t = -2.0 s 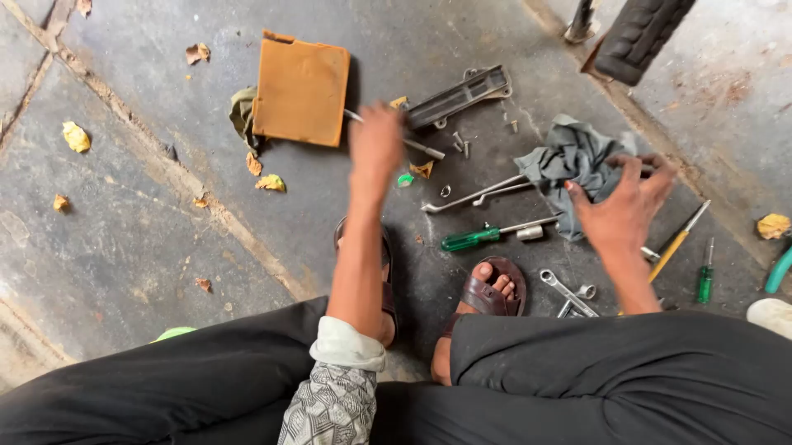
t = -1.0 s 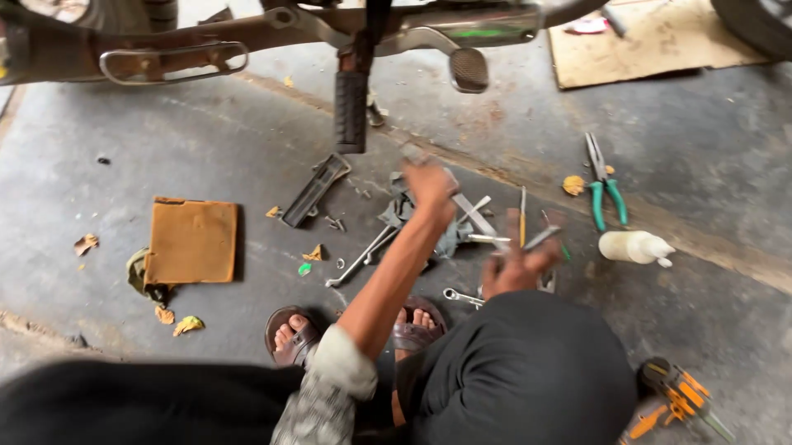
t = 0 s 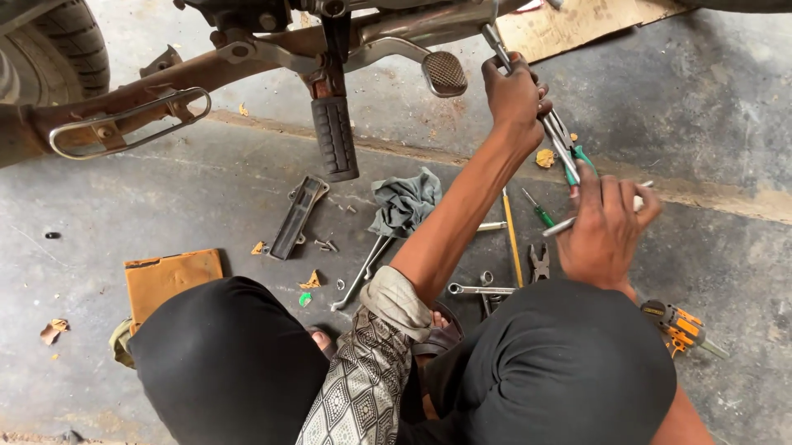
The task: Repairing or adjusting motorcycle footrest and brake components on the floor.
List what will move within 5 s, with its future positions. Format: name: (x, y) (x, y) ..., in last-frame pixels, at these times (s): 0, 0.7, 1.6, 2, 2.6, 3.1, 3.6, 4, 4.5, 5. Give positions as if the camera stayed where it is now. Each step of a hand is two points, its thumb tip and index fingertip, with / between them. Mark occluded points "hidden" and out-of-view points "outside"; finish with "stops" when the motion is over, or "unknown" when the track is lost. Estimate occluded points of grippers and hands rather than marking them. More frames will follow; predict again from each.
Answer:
steel T-handle socket wrench: (548, 127) (549, 143) (540, 142) (545, 140) (538, 156) (443, 163) (432, 163) (429, 157) (429, 158) (420, 158)
left hand: (521, 56)/(516, 59) (512, 52)/(512, 55) (512, 43)/(512, 48) (512, 43)/(506, 48) (505, 68)/(504, 63) (395, 77)/(408, 67) (391, 81)/(406, 75) (390, 71)/(417, 65) (393, 65)/(405, 72) (391, 61)/(401, 68)
right hand: (577, 193)/(585, 166) (583, 199)/(564, 202) (577, 216)/(549, 219) (589, 212)/(556, 231) (568, 217)/(569, 199) (467, 224)/(461, 192) (455, 225)/(452, 192) (432, 223)/(423, 195) (480, 225)/(448, 255) (438, 239)/(423, 221)

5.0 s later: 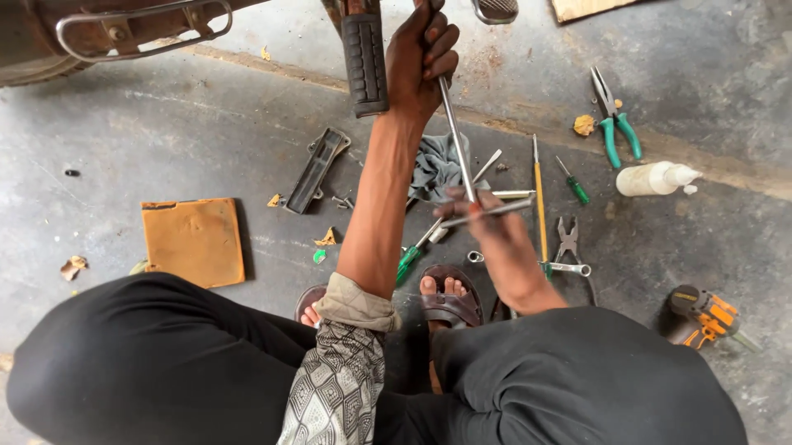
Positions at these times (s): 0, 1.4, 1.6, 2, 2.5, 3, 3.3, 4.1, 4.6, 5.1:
steel T-handle socket wrench: (450, 117) (449, 117) (442, 117) (439, 112) (448, 111) (444, 118) (427, 120) (441, 113) (446, 117) (440, 120)
left hand: (422, 1)/(434, 9) outside/(419, 7) outside outside/(418, 4) outside/(424, 7) (410, 0)/(416, 14) outside/(412, 18) outside/(420, 18) (409, 2)/(416, 14) (419, 5)/(415, 18)
right hand: (467, 210)/(450, 190) (486, 211)/(488, 162) (440, 209)/(457, 170) (419, 198)/(448, 152) (470, 183)/(440, 159) (458, 174)/(460, 137) (436, 204)/(450, 146) (428, 190)/(426, 165) (458, 175)/(464, 151) (440, 192)/(455, 156)

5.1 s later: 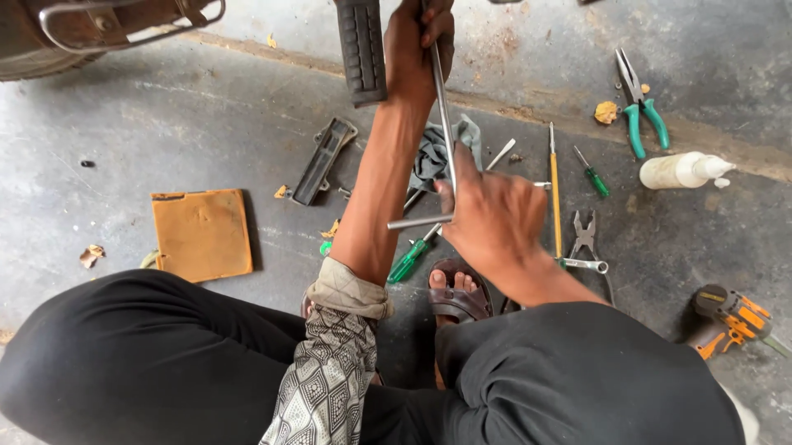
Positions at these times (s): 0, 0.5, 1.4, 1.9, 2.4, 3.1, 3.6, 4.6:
steel T-handle socket wrench: (443, 109) (432, 111) (455, 109) (521, 128) (563, 183) (557, 168) (459, 102) (423, 101)
left hand: outside outside outside outside outside outside (415, 23)/(426, 5) (400, 164)/(426, 161)
right hand: (440, 187)/(456, 148) (418, 186)/(429, 149) (454, 175)/(470, 142) (520, 208)/(528, 180) (557, 238)/(572, 220) (560, 230)/(569, 211) (472, 173)/(483, 143) (418, 202)/(443, 185)

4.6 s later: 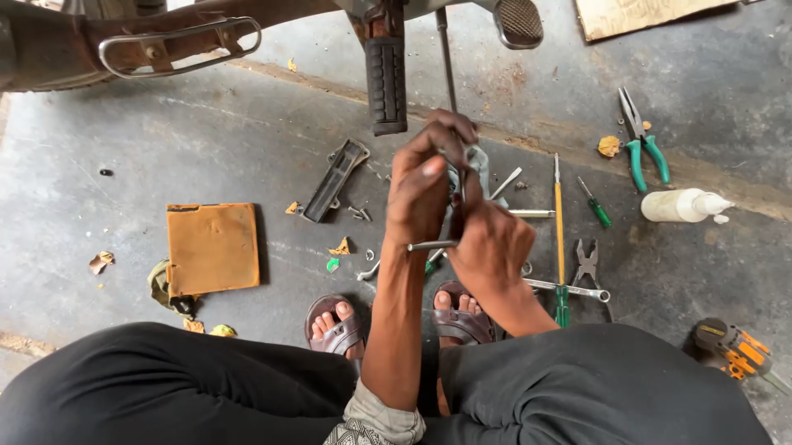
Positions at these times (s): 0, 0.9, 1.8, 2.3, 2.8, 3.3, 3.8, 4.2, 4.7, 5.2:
steel T-handle socket wrench: (453, 114) (473, 115) (491, 122) (479, 123) (482, 119) (480, 113) (484, 116) (483, 103) (600, 135) (605, 123)
left hand: (438, 168)/(457, 167) (577, 195)/(506, 232) (494, 107)/(482, 141) (482, 122)/(472, 83) (413, 203)/(459, 221) (523, 183)/(488, 214) (613, 169)/(549, 206) (518, 113)/(526, 129) (510, 14)/(522, 5) outside
right hand: (437, 210)/(463, 195) (440, 209)/(464, 200) (498, 198)/(501, 164) (495, 194)/(502, 165) (468, 218)/(479, 216) (471, 211)/(483, 222) (502, 204)/(504, 189) (493, 197)/(495, 169) (592, 207)/(609, 183) (614, 205)/(624, 182)

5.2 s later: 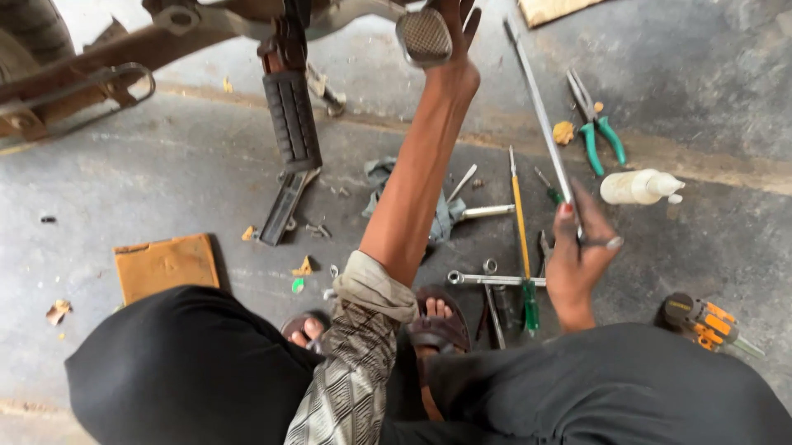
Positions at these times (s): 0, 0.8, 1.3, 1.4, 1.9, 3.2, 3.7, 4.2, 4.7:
steel T-handle socket wrench: (544, 130) (522, 115) (528, 116) (530, 112) (524, 111) (517, 113) (527, 119) (509, 120) (504, 126)
left hand: outside (489, 37)/(484, 18) (493, 32)/(489, 9) (493, 28)/(490, 8) (491, 27)/(490, 7) (486, 7)/(497, 2) outside (471, 7)/(482, 3) (466, 22)/(480, 12)
right hand: (561, 211)/(570, 186) (557, 186)/(533, 169) (565, 184)/(539, 170) (569, 178)/(539, 162) (564, 179)/(540, 163) (545, 226)/(579, 200) (543, 229)/(574, 207) (537, 224)/(522, 205) (524, 228)/(527, 209)

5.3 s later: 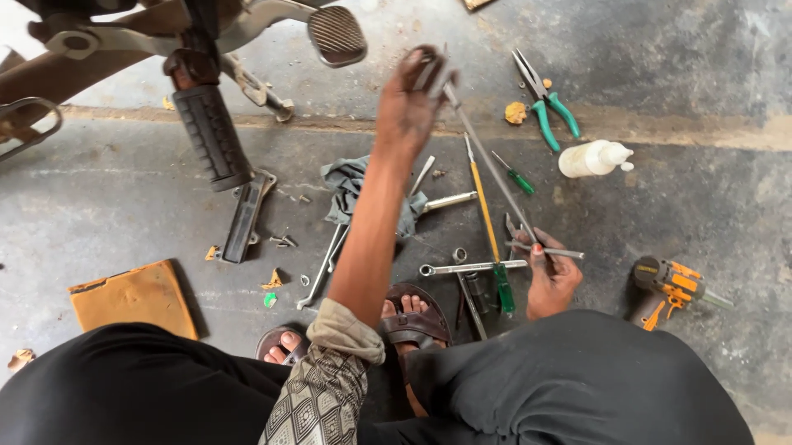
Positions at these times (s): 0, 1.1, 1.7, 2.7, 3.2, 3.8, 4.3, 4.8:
steel T-handle socket wrench: (491, 167) (450, 205) stops
small metal washer: hidden hidden hidden (448, 157) (423, 154) (413, 155) stops
left hand: (422, 57)/(432, 55) (409, 164)/(403, 145) (408, 159)/(403, 149) stops
right hand: (538, 245)/(538, 230) (530, 105)/(525, 95) (531, 104)/(529, 96) (451, 160)/(451, 152) (427, 158)/(424, 149) (413, 156)/(413, 147) (421, 159)/(422, 149) (415, 153)/(416, 148)

